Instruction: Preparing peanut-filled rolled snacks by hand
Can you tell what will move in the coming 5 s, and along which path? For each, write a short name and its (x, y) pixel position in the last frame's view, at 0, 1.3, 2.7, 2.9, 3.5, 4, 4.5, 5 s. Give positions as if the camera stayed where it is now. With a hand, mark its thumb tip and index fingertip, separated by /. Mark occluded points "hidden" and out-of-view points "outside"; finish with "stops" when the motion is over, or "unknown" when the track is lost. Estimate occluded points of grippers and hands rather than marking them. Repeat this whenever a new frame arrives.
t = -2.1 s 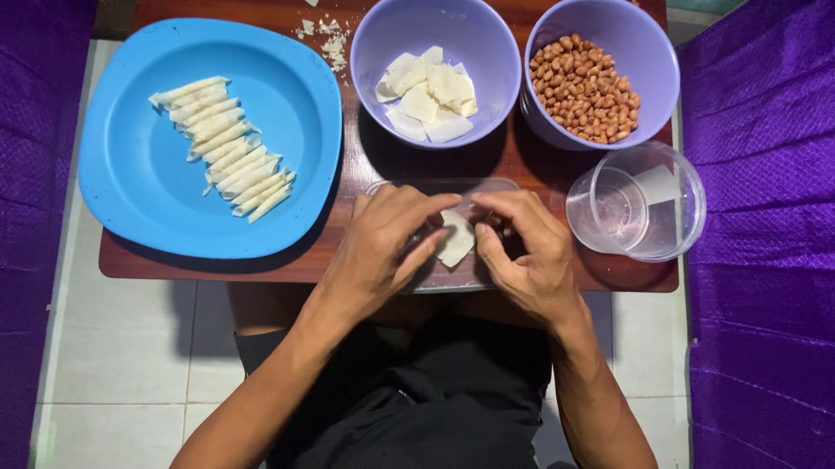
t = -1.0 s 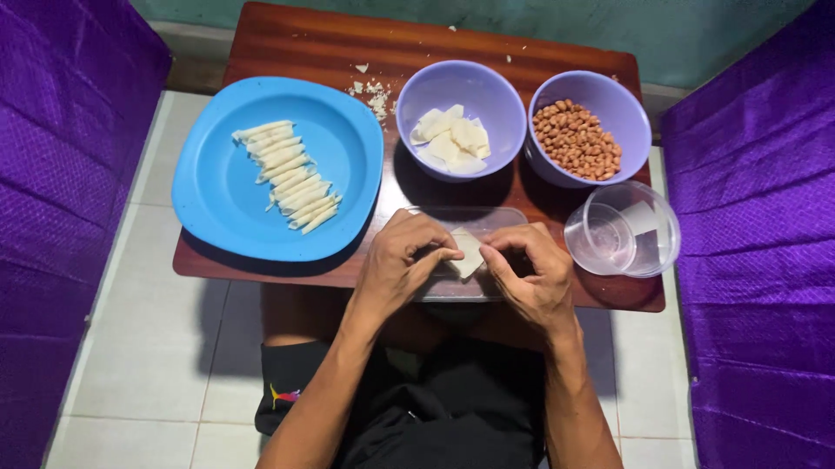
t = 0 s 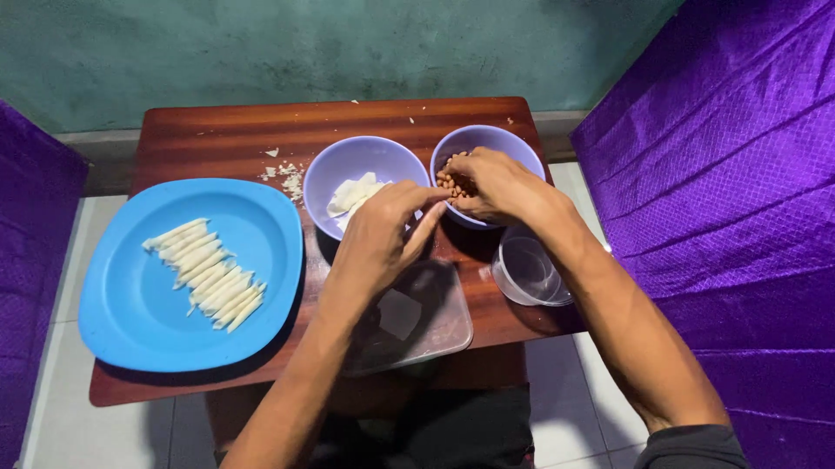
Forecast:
left hand: (441, 210)/(447, 196) (447, 200)/(472, 162) (452, 205)/(470, 174) (446, 206)/(463, 174) (363, 265)/(354, 264) (352, 339)/(355, 315) (366, 327)/(359, 294) (362, 317)/(366, 323)
right hand: (457, 204)/(446, 174) (499, 184)/(496, 192) (487, 201)/(483, 198) (487, 204)/(481, 202) (390, 287)/(371, 266) (404, 298)/(396, 293) stops

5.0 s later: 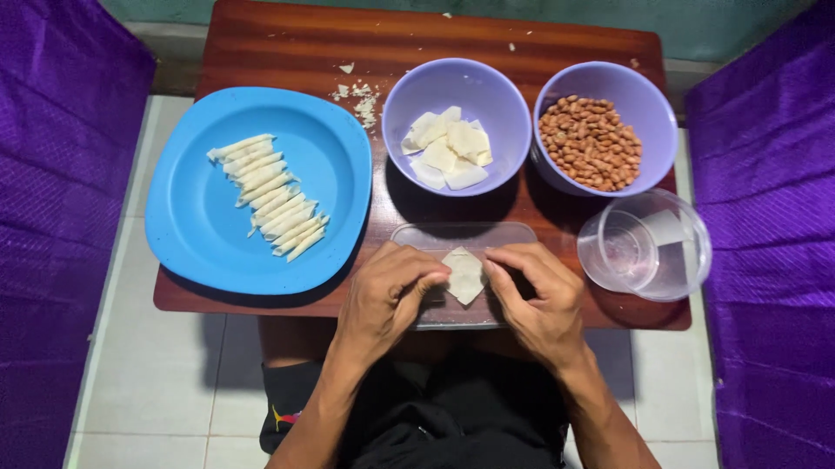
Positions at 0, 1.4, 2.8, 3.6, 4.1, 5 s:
small white pastry wrapper: (463, 275) (465, 300) (465, 300) (461, 274) stops
left hand: (446, 272)/(449, 279) (423, 273)/(431, 265) (454, 317)/(451, 298) (460, 304)/(457, 301) stops
right hand: (486, 262)/(483, 256) (504, 263)/(504, 258) (486, 283)/(478, 279) (475, 287)/(471, 282) (470, 290)/(467, 286) (474, 302)/(468, 297)

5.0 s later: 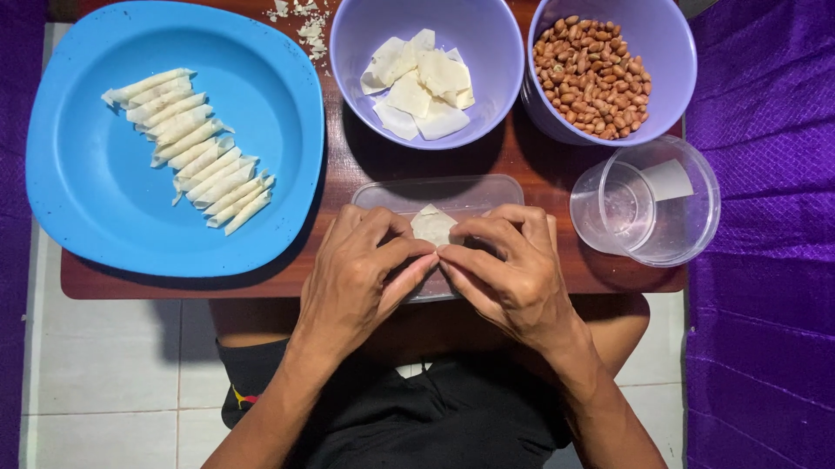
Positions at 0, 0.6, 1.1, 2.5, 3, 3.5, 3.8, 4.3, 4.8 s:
small white pastry wrapper: (432, 229) (430, 229) (429, 226) (423, 224) (420, 224) (416, 221) (412, 222) (420, 225) (439, 233)
left hand: (432, 259)/(428, 255) (429, 260)/(428, 252) (430, 257)/(427, 245) (426, 251)/(424, 240) (422, 245)/(419, 238) (416, 239)/(414, 232) (414, 238)/(410, 224) (410, 233)/(405, 223) (452, 279)/(450, 249)
right hand: (446, 258)/(439, 252) (436, 249)/(441, 246) (436, 247)/(438, 242) (434, 239)/(436, 237) (433, 238)/(432, 232) (428, 232)/(427, 226) (427, 232)/(426, 224) (433, 231)/(430, 224) (450, 244)/(459, 229)

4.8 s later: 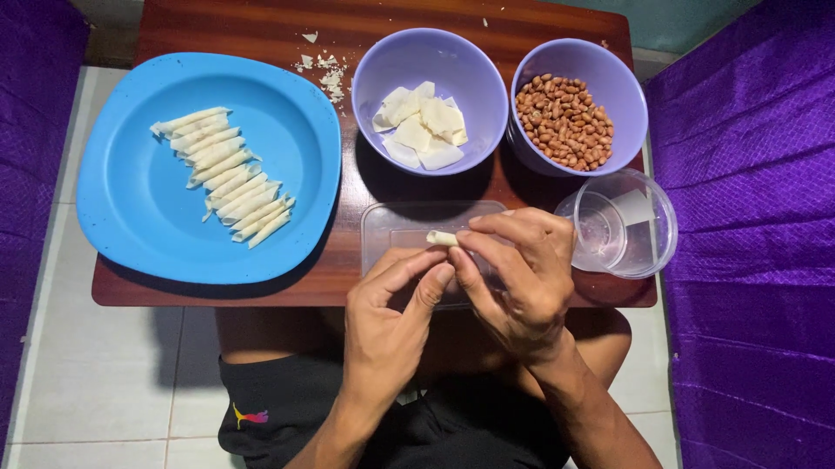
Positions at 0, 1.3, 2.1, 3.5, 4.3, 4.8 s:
small white pastry wrapper: (444, 240) (531, 271) (475, 266) (180, 106) (194, 121) (194, 121)
left hand: (455, 277)/(453, 254) (541, 286)/(550, 283) (493, 287)/(495, 281) (138, 118)/(140, 104) (93, 111)/(90, 89) (404, 266)/(396, 269)
right hand: (452, 250)/(460, 236) (628, 323)/(558, 267) (505, 295)/(496, 271) (157, 84)/(180, 99) (234, 108)/(225, 101) (465, 263)/(448, 234)

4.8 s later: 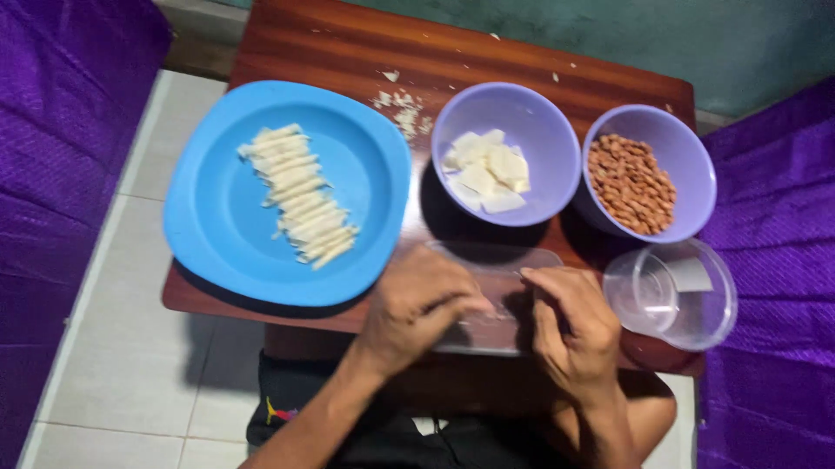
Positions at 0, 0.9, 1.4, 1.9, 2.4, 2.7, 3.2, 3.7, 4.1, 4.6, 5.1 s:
left hand: (491, 305)/(480, 306) (490, 262)/(496, 248) (491, 259)/(492, 249) (483, 265)/(496, 243) (476, 275)/(491, 250) stops
right hand: (538, 305)/(528, 275) (533, 299)/(531, 274) (538, 298)/(537, 264) (504, 309)/(493, 275) (526, 389)/(545, 346) (475, 383)/(473, 337) (522, 365)/(518, 332) (545, 359)/(538, 334) (553, 354)/(547, 344) (527, 363)/(519, 353) (499, 359)/(492, 345)

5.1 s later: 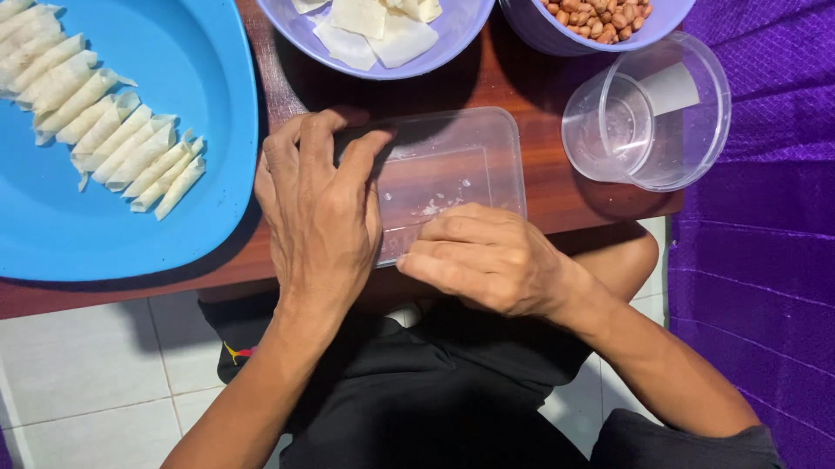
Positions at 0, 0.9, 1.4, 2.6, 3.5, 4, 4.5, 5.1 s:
left hand: (370, 175)/(381, 136) (369, 176)/(381, 136) (369, 176)/(382, 135) (405, 172)/(411, 129) (413, 171)/(381, 88) (377, 280)/(327, 199) (368, 285)/(320, 197) (353, 280)/(333, 226)
right hand: (419, 272)/(405, 258) (454, 246)/(429, 209) (480, 233)/(458, 184) (491, 194)/(522, 133) (508, 190)/(534, 116) (511, 192)/(530, 120) (506, 197)/(524, 123) (339, 237)/(350, 127)

